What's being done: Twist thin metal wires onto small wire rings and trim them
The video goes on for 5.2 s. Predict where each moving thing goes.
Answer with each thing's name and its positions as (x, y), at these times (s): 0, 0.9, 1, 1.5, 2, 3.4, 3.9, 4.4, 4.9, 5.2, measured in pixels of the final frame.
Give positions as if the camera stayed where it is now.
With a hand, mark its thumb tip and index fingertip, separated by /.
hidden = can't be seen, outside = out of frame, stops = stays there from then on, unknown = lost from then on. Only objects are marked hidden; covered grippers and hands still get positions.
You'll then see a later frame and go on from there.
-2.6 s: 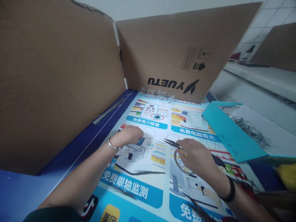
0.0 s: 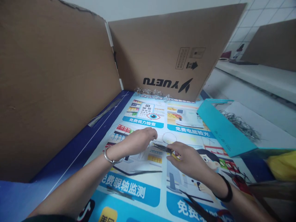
yellow-handled needle-nose pliers: (170, 151) (173, 145) (172, 147) (174, 145) (174, 145) (173, 145) (172, 145) (173, 149) (174, 144) (169, 149)
small thin wire ring: (152, 142) (162, 149) (163, 150) (166, 152) (165, 147) (156, 140) (155, 139) (157, 137) (153, 138) (156, 142)
left hand: (149, 137)/(155, 140) (158, 145)/(157, 146) (159, 147)/(158, 147) (167, 150)/(164, 151) (167, 144)/(164, 149) (158, 131)/(155, 137) (158, 130)/(155, 135) (159, 134)/(157, 139) (155, 132)/(155, 137) (156, 137)/(158, 141)
right hand: (170, 155)/(165, 149) (167, 150)/(168, 150) (168, 151)/(169, 152) (168, 151)/(171, 153) (170, 149)/(171, 151) (179, 145)/(173, 141) (178, 146)/(172, 142) (177, 151)/(174, 151) (177, 146)/(173, 141) (176, 149)/(169, 144)

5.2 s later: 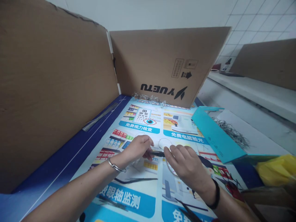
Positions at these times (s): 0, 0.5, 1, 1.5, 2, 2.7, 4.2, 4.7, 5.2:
yellow-handled needle-nose pliers: (165, 155) (164, 156) (164, 156) (165, 158) (165, 162) (166, 164) (165, 158) stops
small thin wire ring: (152, 148) (152, 150) (152, 150) (154, 149) (155, 151) (156, 155) (141, 141) hidden hidden
left hand: (152, 143)/(154, 147) (153, 145)/(155, 148) (154, 144)/(154, 149) (155, 143)/(155, 150) (154, 147)/(157, 152) (155, 153)/(158, 157) (135, 146)/(136, 150) (130, 151)/(129, 154) (130, 151)/(132, 153)
right hand: (172, 156)/(165, 150) (169, 156)/(164, 150) (169, 157)/(164, 151) (168, 159)/(164, 156) (170, 164)/(165, 160) (166, 166)/(164, 164) (167, 161)/(165, 157) (167, 162)/(165, 159) (167, 163)/(165, 160)

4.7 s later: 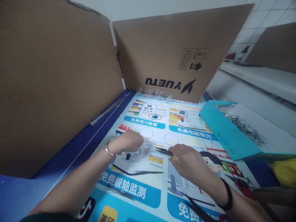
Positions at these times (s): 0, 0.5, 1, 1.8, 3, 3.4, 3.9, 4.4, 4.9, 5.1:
yellow-handled needle-nose pliers: (170, 154) (170, 154) (169, 155) (169, 155) (169, 156) (169, 156) (169, 156) (168, 156) (171, 152) (173, 148)
small thin wire ring: hidden hidden hidden hidden hidden hidden (147, 147) (147, 147) (152, 142) (160, 143)
left hand: (136, 145)/(134, 148) (136, 145)/(137, 147) (138, 146)/(142, 149) (138, 147)/(138, 150) (139, 146)/(141, 149) (140, 148)/(149, 151) (139, 148)/(141, 153) (141, 148)/(142, 152) (151, 139)/(152, 142) (155, 140)/(156, 143)
right hand: (172, 157)/(170, 154) (172, 157)/(170, 154) (172, 158)/(170, 155) (172, 158)/(170, 155) (172, 159)/(170, 157) (172, 159)/(170, 157) (172, 160)/(170, 157) (172, 160)/(170, 157) (169, 157)/(167, 150) (169, 151)/(171, 154)

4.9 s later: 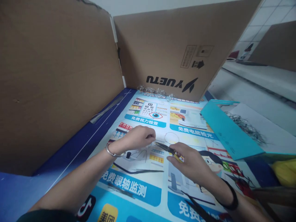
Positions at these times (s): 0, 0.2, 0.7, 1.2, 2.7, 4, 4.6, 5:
yellow-handled needle-nose pliers: (172, 151) (175, 147) (176, 147) (176, 145) (175, 146) (176, 150) (176, 149) (172, 148)
small thin wire ring: (153, 141) (161, 142) (166, 148) (169, 149) (160, 139) (159, 135) (160, 138) (161, 141)
left hand: (152, 138)/(153, 141) (156, 139)/(157, 141) (166, 147)/(166, 148) (171, 143)/(166, 145) (162, 132)/(158, 135) (163, 133)/(159, 136) (162, 134)/(161, 138) (163, 135)/(161, 139)
right hand: (170, 156)/(168, 149) (170, 150)/(172, 153) (170, 151)/(173, 155) (169, 150)/(172, 152) (181, 147)/(175, 142) (175, 153)/(175, 152) (176, 152)/(174, 151) (178, 149)/(172, 144)

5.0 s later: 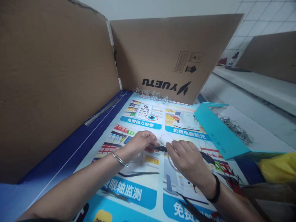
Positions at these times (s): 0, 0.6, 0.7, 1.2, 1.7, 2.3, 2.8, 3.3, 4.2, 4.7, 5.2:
yellow-handled needle-nose pliers: (166, 149) (165, 151) (165, 151) (165, 151) (165, 152) (166, 153) (166, 156) (165, 154) stops
small thin wire ring: (156, 142) (156, 145) (156, 145) (156, 146) (156, 146) (157, 144) (158, 145) (157, 142) (140, 136) hidden hidden
left hand: (158, 137)/(156, 140) (159, 141)/(157, 144) (158, 141)/(157, 144) (159, 141)/(157, 144) (158, 142)/(157, 145) (158, 139)/(157, 143) (158, 141)/(159, 146) (157, 138)/(158, 144) (133, 140)/(135, 140) (138, 146)/(138, 151) (138, 146)/(137, 149)
right hand: (172, 150)/(167, 145) (170, 151)/(165, 147) (170, 151)/(165, 147) (170, 151)/(165, 147) (169, 152)/(165, 148) (169, 154)/(167, 153) (169, 158)/(167, 157) (165, 157)/(164, 152) stops

